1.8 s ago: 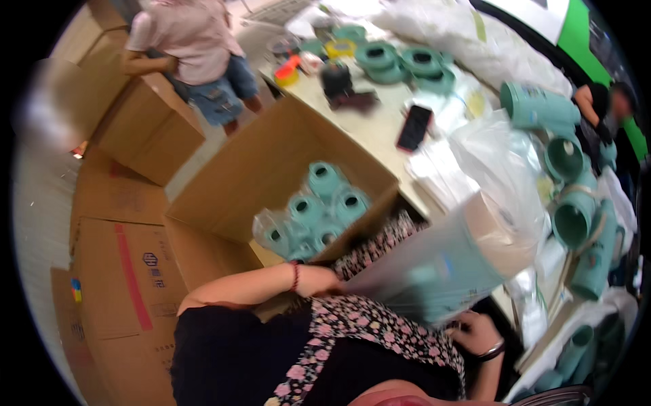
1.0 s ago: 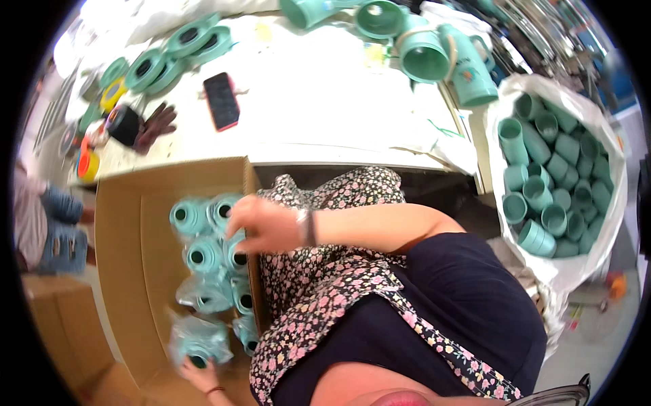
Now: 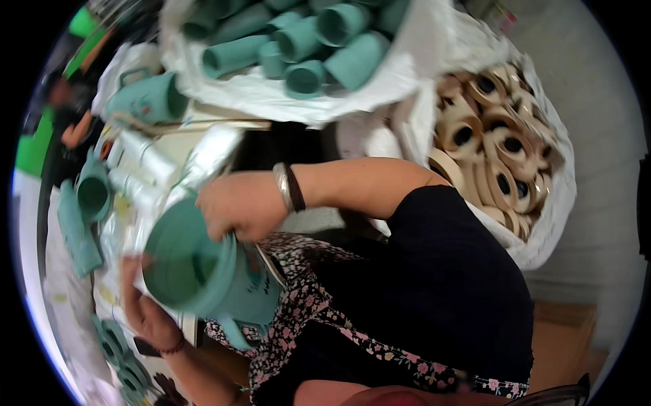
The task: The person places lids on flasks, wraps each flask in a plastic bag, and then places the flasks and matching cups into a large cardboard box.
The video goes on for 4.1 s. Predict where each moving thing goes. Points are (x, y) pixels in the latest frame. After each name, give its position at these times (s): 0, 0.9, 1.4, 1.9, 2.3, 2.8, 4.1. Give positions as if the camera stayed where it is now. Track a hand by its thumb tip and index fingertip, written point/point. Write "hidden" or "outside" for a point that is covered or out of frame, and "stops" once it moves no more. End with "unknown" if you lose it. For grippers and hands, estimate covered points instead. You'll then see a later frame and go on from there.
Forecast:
green flask with handle: (219, 274) (196, 311) (194, 320) (225, 332) (208, 338) (201, 334) (200, 322)
beige round flask lid: hidden (166, 18) (134, 279) (160, 291) (164, 333) (167, 336) (159, 307)
clear plastic bag: hidden hidden hidden hidden hidden (154, 272) (123, 303)
left hand: (132, 309)/(126, 279) (125, 295)/(101, 261) (124, 324)/(120, 301) (183, 319)/(145, 328) (158, 357)/(158, 346) (163, 371)/(167, 363) (152, 335)/(155, 333)
right hand: (231, 217)/(215, 216) (215, 112)/(188, 74) (124, 281)/(118, 243) (177, 316)/(141, 270) (149, 321)/(147, 320) (176, 279)/(182, 275) (187, 232)/(187, 232)

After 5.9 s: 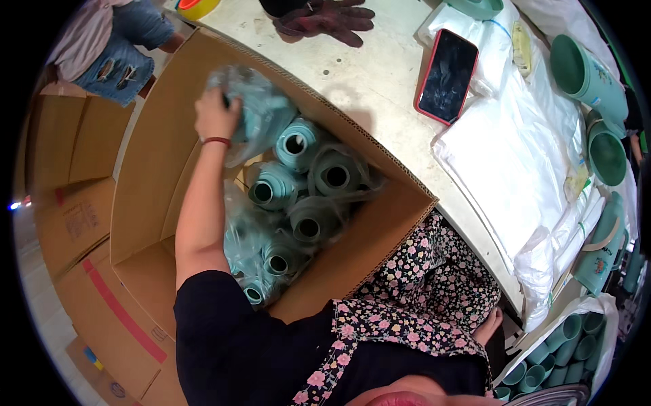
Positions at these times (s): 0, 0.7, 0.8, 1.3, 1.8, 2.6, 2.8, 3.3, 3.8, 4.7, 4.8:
green flask with handle: (254, 112) (249, 147) (248, 146) (241, 136) stops
green flask with handle: (600, 249) (600, 249) (600, 249) (598, 233) (560, 371) (466, 391) (466, 384) (482, 384) (439, 249) (462, 258) (462, 266)
beige round flask lid: hidden hidden hidden hidden hidden hidden hidden hidden (547, 186) (451, 102) (466, 101)
clear plastic bag: (251, 115) (242, 134) (241, 136) (236, 148) stops
left hand: (239, 104)/(226, 94) (239, 134)/(221, 128) (240, 136)/(223, 126) (251, 245)/(246, 252) (510, 384)/(565, 361) (561, 310)/(542, 310) (568, 291)/(540, 302) (557, 334)/(560, 322) (476, 168)/(483, 173) (485, 166)/(493, 146) (481, 173)/(492, 149)
right hand: (499, 311)/(498, 306) (482, 306)/(481, 305) (491, 311)/(490, 310) (590, 271)/(587, 260) (553, 373)/(566, 362) (502, 399)/(518, 386) (499, 401)/(515, 389) outside (569, 302)/(574, 294) (494, 141)/(488, 97) (512, 141)/(515, 95)

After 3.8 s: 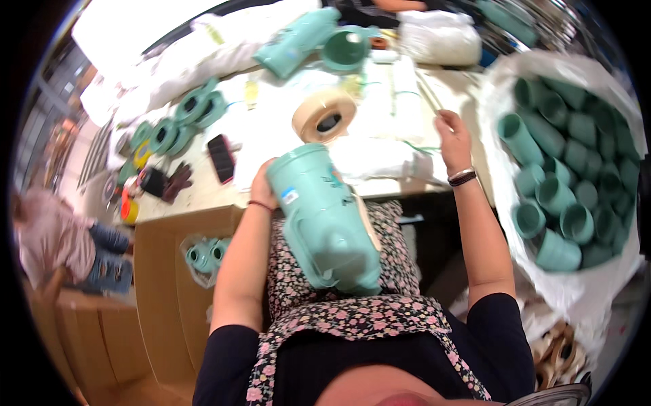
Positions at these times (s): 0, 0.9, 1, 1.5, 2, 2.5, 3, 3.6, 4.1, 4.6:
green flask with handle: (323, 218) (317, 200) (316, 202) (328, 215) (324, 228) (316, 223) (320, 208) (317, 213) (306, 231) (305, 232)
beige round flask lid: (324, 116) (241, 153) (240, 146) (307, 132) (312, 155) (315, 141) (293, 142) (297, 141) (275, 160) (285, 177)
left hand: (274, 162)/(282, 160) (272, 157)/(273, 145) (267, 162)/(269, 147) (257, 133)/(276, 127) (293, 190)/(270, 150) (273, 191)/(251, 155) unknown
right hand: (436, 121)/(439, 113) (251, 147)/(234, 137) (248, 138)/(233, 125) (335, 115)/(335, 110) (324, 183)/(334, 133) (326, 143)/(330, 126) (301, 132)/(309, 124) (298, 141)/(311, 128) (275, 165)/(285, 147) (301, 143)/(302, 138)

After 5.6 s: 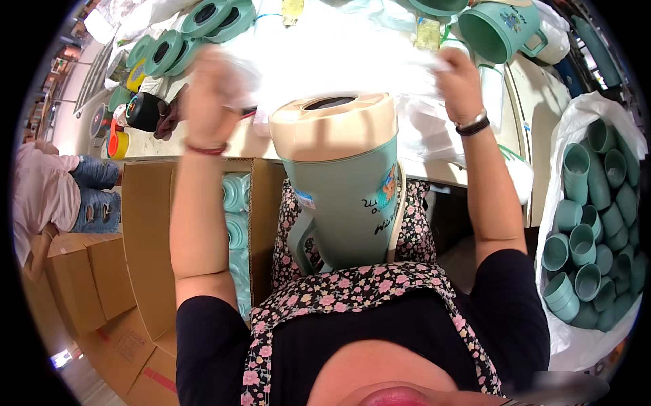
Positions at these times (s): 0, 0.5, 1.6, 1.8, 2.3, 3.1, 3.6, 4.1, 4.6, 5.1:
green flask with handle: (346, 208) (355, 226) (210, 239) (200, 229) (200, 233) (199, 239) stops
green flask with handle: (500, 30) (500, 30) (500, 30) (508, 26) (465, 284) (384, 223) (417, 259) (405, 269) (391, 273) (309, 232)
beige round flask lid: (333, 122) (365, 160) hidden hidden hidden hidden hidden hidden hidden hidden
beige round flask lid: hidden hidden hidden hidden hidden hidden (491, 169) (428, 156) (391, 167) (250, 174)
clear plastic bag: (336, 66) (368, 203) (210, 241) (200, 231) hidden hidden (201, 240) stops
left hand: (235, 66)/(248, 73) (306, 304)/(311, 296) (196, 224)/(181, 220) (192, 225)/(179, 205) (452, 184)/(462, 160) (309, 91)/(321, 78) (458, 107)/(441, 72) (367, 133)/(365, 87) (373, 198)/(336, 129) (186, 146)/(206, 148)
right hand: (427, 68)/(428, 59) (389, 290)/(390, 266) (480, 48)/(475, 49) (512, 29)/(505, 26) (507, 284)/(517, 270) (523, 365)/(537, 367) (564, 211)/(554, 135) (477, 149)/(488, 107) (393, 201)/(438, 130) (401, 182)/(400, 151)

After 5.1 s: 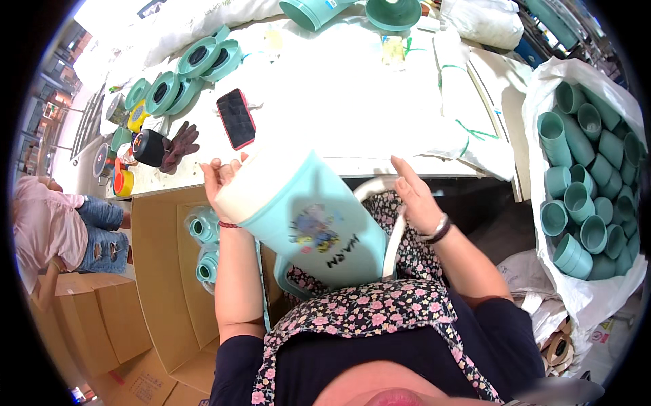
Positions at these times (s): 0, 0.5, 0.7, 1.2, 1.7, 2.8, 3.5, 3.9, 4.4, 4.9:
green flask with handle: (320, 228) (354, 225) (362, 217) (367, 219) (367, 219) (206, 337) (235, 301) (215, 301) stops
green flask with handle: (393, 12) (393, 12) (393, 12) (393, 12) (393, 12) (393, 12) (393, 12) (413, 14) (476, 160) (382, 198)
beige round flask lid: (262, 181) (325, 169) (338, 152) (360, 141) (360, 141) hidden hidden hidden hidden hidden
clear plastic bag: hidden (322, 99) (355, 81) (313, 84) (320, 77) (215, 322) (239, 302) (217, 303) stops
left hand: (200, 163)/(220, 162) (245, 160)/(267, 169) (306, 126)/(309, 133) (287, 72)/(295, 70) (252, 87)/(257, 80) (199, 345)/(169, 334) (225, 290)/(207, 287) (234, 351)/(222, 347) (346, 96)/(357, 59) (306, 77)/(319, 79)
right hand: (395, 173)/(390, 150) (344, 101)/(336, 109) (397, 51)/(380, 54) (386, 38)/(381, 47) (416, 87)/(412, 71) (238, 302)/(230, 265) (439, 108)/(435, 112) outside (507, 178)/(504, 162) (540, 311)/(547, 307)

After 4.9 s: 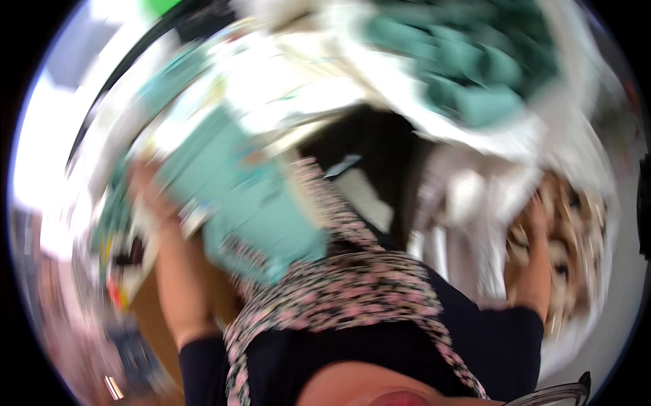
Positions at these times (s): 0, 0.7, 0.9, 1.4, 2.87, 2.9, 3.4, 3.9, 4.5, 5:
green flask with handle: (242, 198) (274, 177) (251, 206) (254, 192) (237, 247) (242, 240) (244, 235) (250, 228) stops
beige round flask lid: hidden (225, 99) (187, 140) (190, 139) (148, 218) (156, 209) (158, 193) (165, 189) stops
clear plastic bag: hidden hidden hidden hidden (161, 157) (161, 157) (190, 139) (152, 153) (162, 161) (224, 194)
left hand: (151, 159)/(165, 152) (182, 117)/(194, 107) (165, 150)/(171, 137) (173, 160)/(187, 146) (151, 252)/(161, 248) (156, 243)/(167, 240) (170, 198)/(180, 202) (155, 150)/(160, 149) (149, 187)/(153, 187) (247, 293)/(250, 287)
right hand: (532, 198)/(539, 189) (275, 48)/(268, 57) (223, 98)/(223, 78) (223, 110)/(225, 98) (189, 100)/(182, 112) (195, 127)/(191, 130) (212, 108)/(204, 114) (174, 128)/(176, 127) (215, 104)/(212, 104) (309, 198)/(298, 194)

